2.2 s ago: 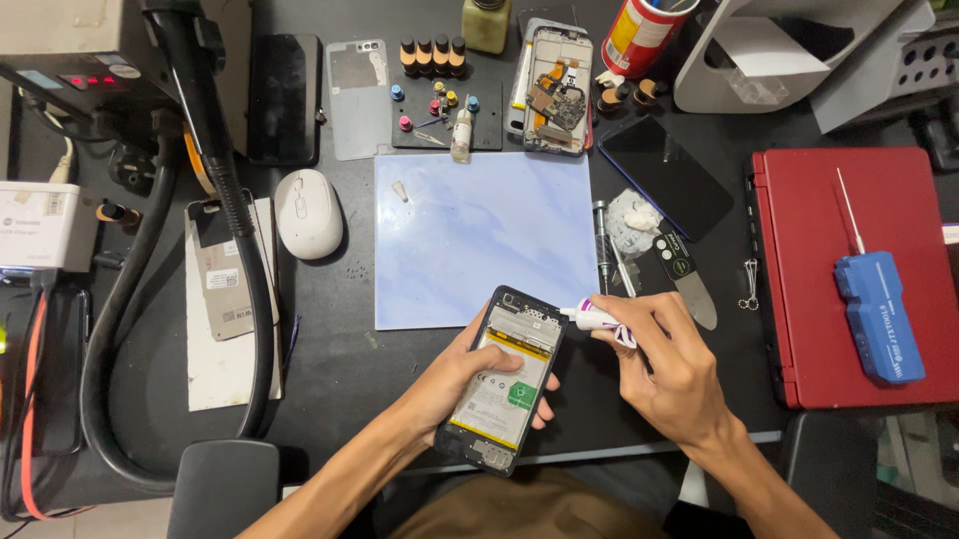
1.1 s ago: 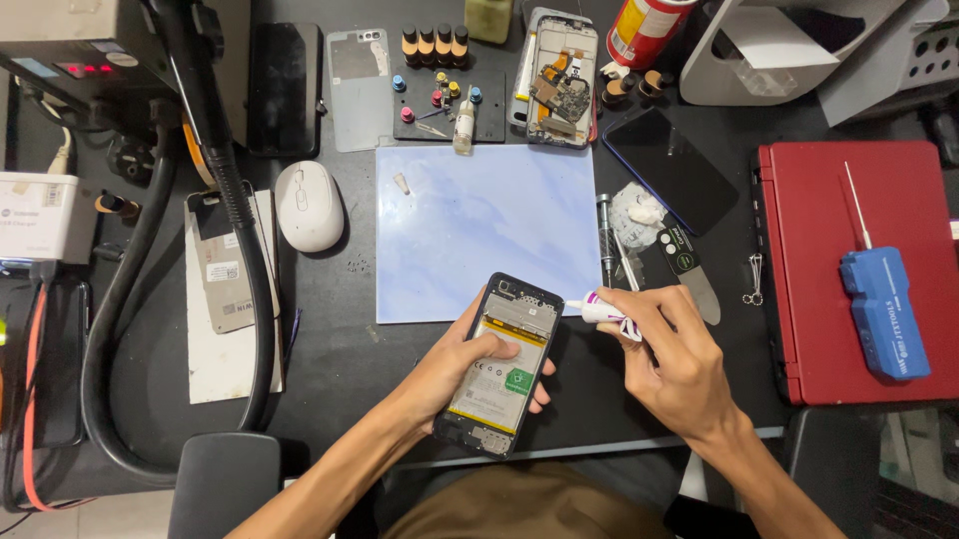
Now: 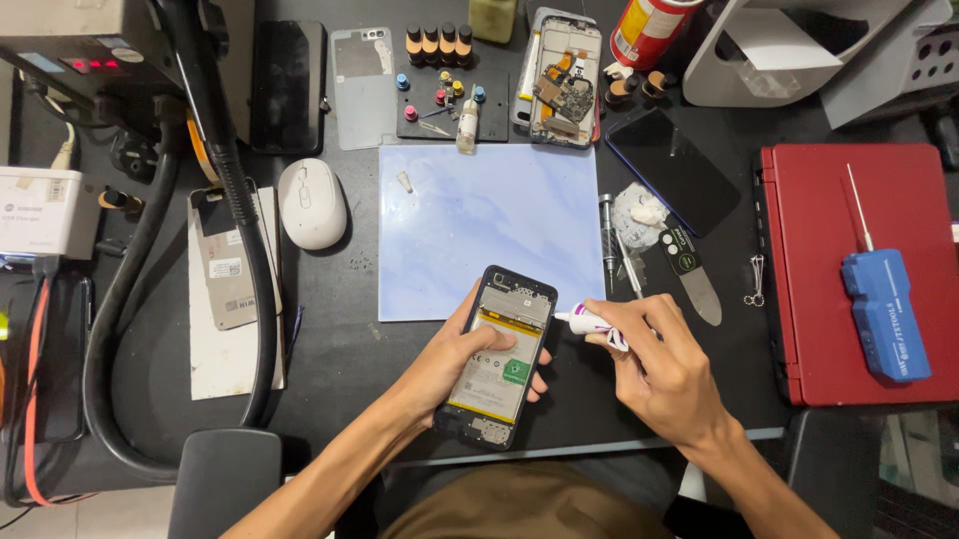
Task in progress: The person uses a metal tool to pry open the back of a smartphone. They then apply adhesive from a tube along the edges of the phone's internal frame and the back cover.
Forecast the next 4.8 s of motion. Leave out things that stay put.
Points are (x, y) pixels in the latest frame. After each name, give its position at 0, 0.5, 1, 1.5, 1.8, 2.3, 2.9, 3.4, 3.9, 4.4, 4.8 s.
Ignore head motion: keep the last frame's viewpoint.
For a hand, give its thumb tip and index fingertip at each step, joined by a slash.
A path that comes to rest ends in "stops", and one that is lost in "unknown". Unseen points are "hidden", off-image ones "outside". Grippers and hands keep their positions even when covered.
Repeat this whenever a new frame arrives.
opened smartphone with exposed battery: (498, 356) (493, 353) (490, 350) (487, 347) (486, 346) (485, 343) (484, 338) (480, 333) (476, 328) (475, 323) (472, 320)
white and purple adhesive tube: (593, 325) (584, 329) (578, 333) (573, 336) (571, 338) (567, 343) (563, 350) (557, 355) (552, 361) (550, 364) (547, 368)
left hand: (508, 340)/(522, 286) (504, 338)/(518, 285) (499, 333)/(514, 281) (497, 330)/(512, 280) (496, 329)/(509, 279) (495, 326)/(506, 275) (493, 319)/(502, 271) (489, 314)/(500, 270) (482, 310)/(496, 266) (480, 302)/(490, 260) (476, 299)/(486, 261)
right hand: (608, 337)/(593, 302) (603, 343)/(585, 309) (595, 347)/(577, 313) (591, 349)/(573, 318) (589, 354)/(570, 318) (586, 356)/(567, 322) (586, 360)/(564, 327) (579, 367)/(557, 334) (575, 372)/(549, 338) stops

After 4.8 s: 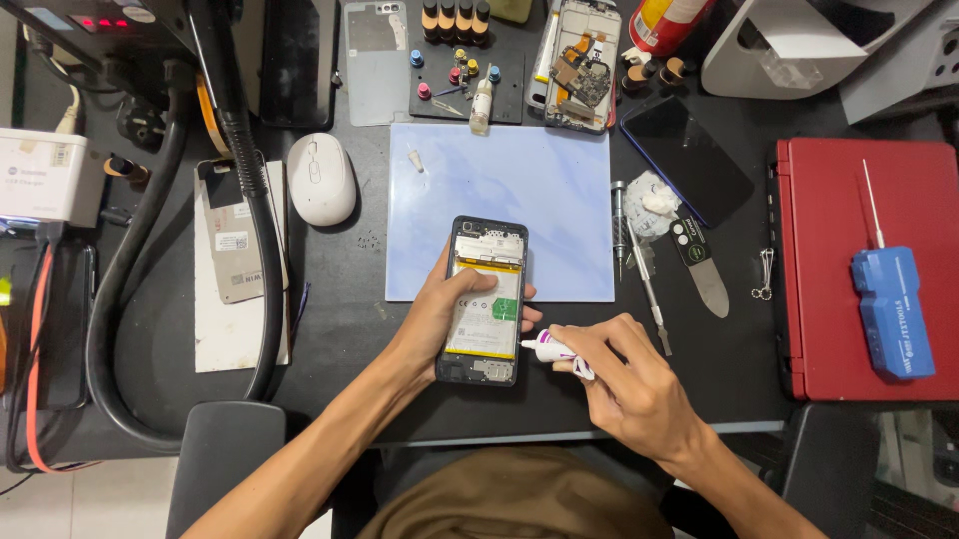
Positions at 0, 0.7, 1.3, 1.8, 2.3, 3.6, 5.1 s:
opened smartphone with exposed battery: (484, 301) (477, 294) (471, 287) (468, 284) (471, 284) (485, 289) (495, 295)
white and purple adhesive tube: (559, 350) (554, 358) (550, 362) (544, 368) (538, 369) (524, 372) (520, 367)
left hand: (490, 279)/(500, 242) (484, 272)/(492, 233) (476, 267)/(484, 228) (471, 263)/(479, 225) (474, 262)/(479, 225) (431, 228)/(513, 247) (444, 236)/(525, 254)
right hand: (591, 361)/(562, 327) (592, 372)/(557, 334) (586, 376)/(551, 339) (577, 380)/(542, 345) (575, 382)/(537, 344) (563, 386)/(525, 349) (555, 380)/(521, 342)

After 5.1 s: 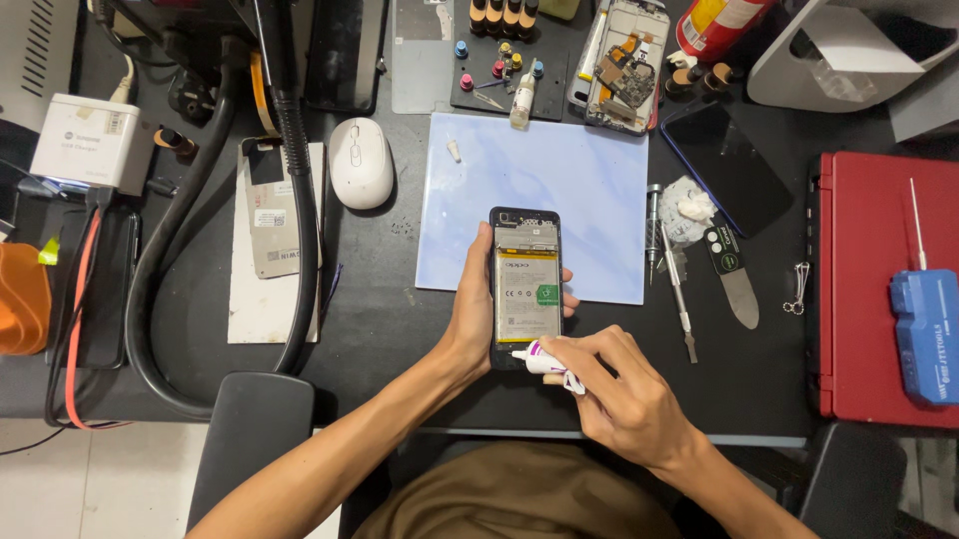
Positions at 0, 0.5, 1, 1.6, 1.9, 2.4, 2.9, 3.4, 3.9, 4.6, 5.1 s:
opened smartphone with exposed battery: (526, 289) (525, 287) (521, 284) (516, 281) (517, 282) (523, 286) (532, 293) (536, 298) (540, 304) (546, 311) (548, 315)
left hand: (480, 227)/(559, 251) (477, 225)/(558, 251) (473, 223)/(554, 249) (467, 219)/(547, 244) (467, 221)/(548, 246) (476, 225)/(552, 248) (485, 233)/(561, 256) (489, 239)/(566, 259) (495, 244)/(569, 264) (502, 252)/(575, 272) (506, 256)/(578, 278)

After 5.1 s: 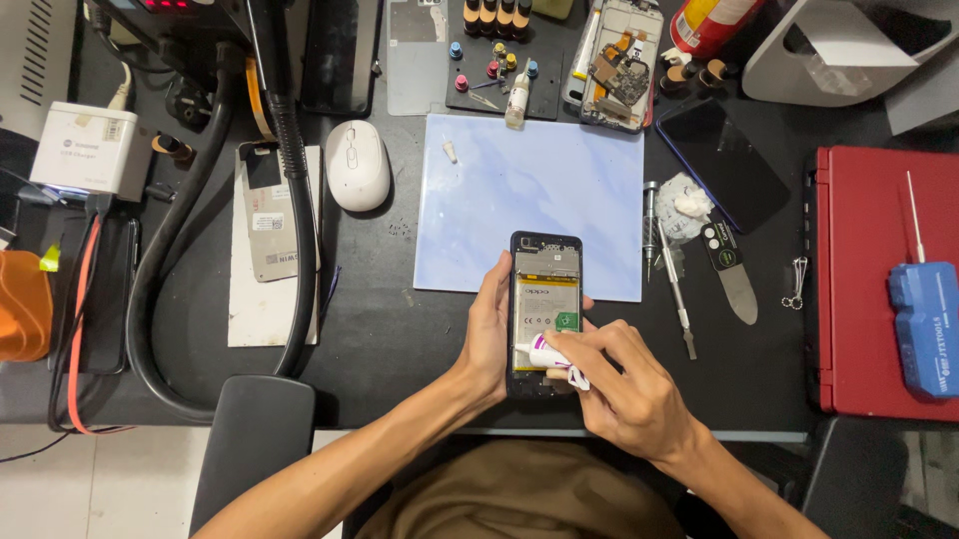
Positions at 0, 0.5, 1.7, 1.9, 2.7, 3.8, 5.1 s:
opened smartphone with exposed battery: (545, 314) (547, 319) (555, 331) (557, 332) (561, 341) (568, 354) (571, 364)
white and purple adhesive tube: (553, 355) (556, 352) (563, 343) (565, 341) (575, 335) (582, 326) (589, 313)
left hand: (502, 256)/(574, 277) (505, 261)/(575, 279) (511, 275)/(572, 284) (512, 275)/(573, 285) (519, 281)/(575, 290) (529, 293)/(588, 306) (535, 299)/(596, 317)
right hand: (576, 370)/(555, 333) (588, 370)/(559, 329) (593, 360)/(567, 323) (596, 358)/(570, 321) (601, 351)/(579, 314) (600, 337)/(589, 305) (610, 327)/(598, 292)

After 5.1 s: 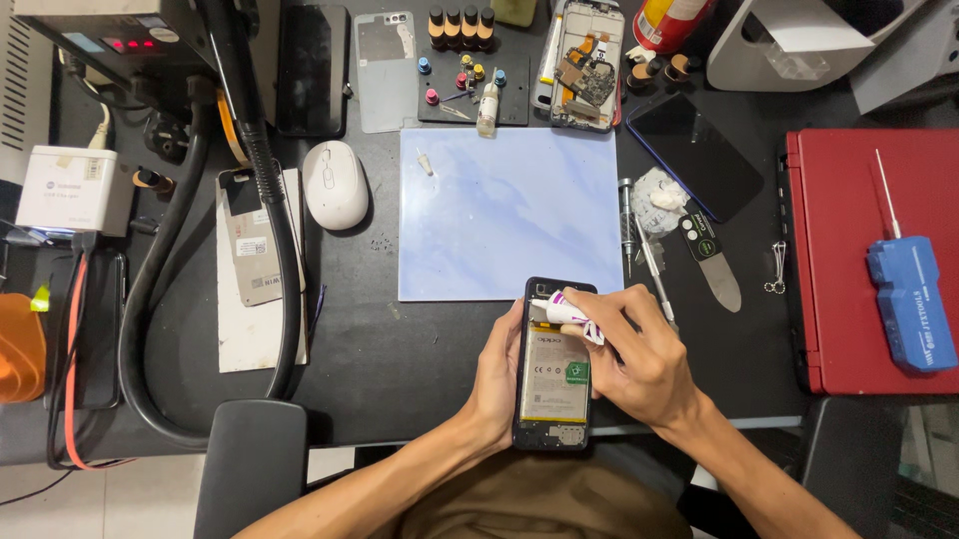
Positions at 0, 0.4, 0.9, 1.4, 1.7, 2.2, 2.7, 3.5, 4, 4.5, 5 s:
opened smartphone with exposed battery: (556, 364) (556, 368) (557, 371) (557, 370) (558, 373) (561, 379) (536, 346) (430, 254) (394, 220) (401, 212) (420, 232)
white and purple adhesive tube: (568, 313) (572, 310) (577, 306) (580, 306) (616, 288) (723, 223) (685, 248) stops
grey phone back cover: (387, 72) (387, 72) (387, 72) (387, 72) (387, 72) (387, 72) (387, 72) (387, 72) (377, 64) (383, 37) outside
left hand: (516, 303)/(578, 316) (518, 305)/(584, 323) (520, 307)/(589, 331) (521, 304)/(593, 333) (520, 307)/(597, 335) (525, 305)/(608, 334) (492, 278)/(575, 300) (363, 208)/(452, 196) (332, 183)/(424, 173) (340, 179)/(430, 171) (348, 189)/(445, 179)
right hand: (590, 326)/(574, 292) (585, 323)/(578, 290) (588, 316)/(580, 284) (594, 315)/(585, 283) (614, 294)/(623, 269) (726, 228)/(719, 204) (672, 252)/(695, 217) (400, 89)/(395, 37) (352, 60)/outside outside outside

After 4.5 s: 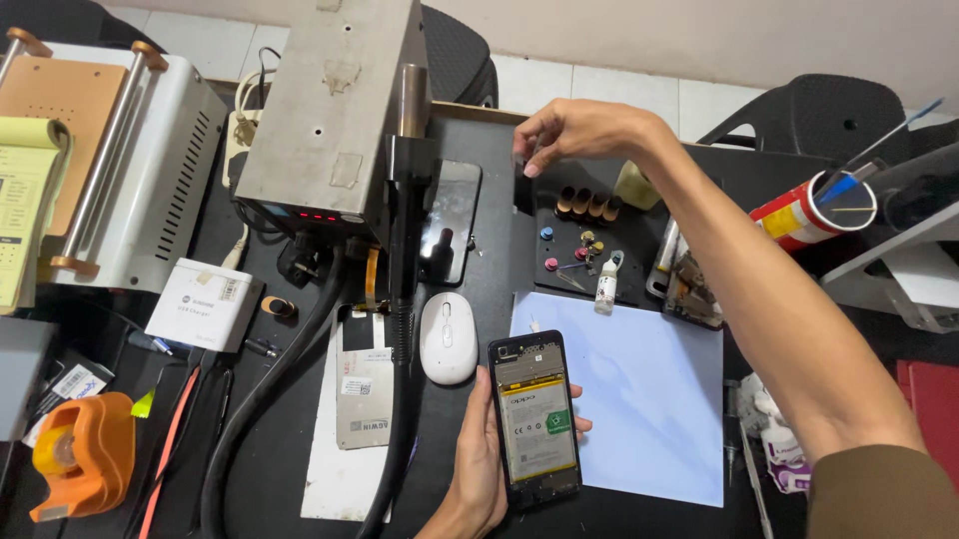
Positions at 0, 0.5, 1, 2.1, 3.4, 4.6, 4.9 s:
opened smartphone with exposed battery: (535, 419) (554, 443) (588, 486) (625, 502) (614, 449) stops
white and purple adhesive tube: (785, 454) (785, 454) (785, 454) (785, 454) (785, 454) (801, 468) (798, 463)
grey phone back cover: (523, 222) (576, 189) (757, 480) (754, 501) outside outside outside
left hand: (479, 372)/(559, 369) (494, 397)/(581, 391) (534, 440)/(629, 450) (587, 472)/(648, 465) outside/(701, 534) outside outside/(711, 538)
right hand: (509, 184)/(505, 173) (645, 183)/(636, 150) (780, 481)/(744, 459) outside/(749, 494) outside outside/(861, 521) outside/(841, 510)

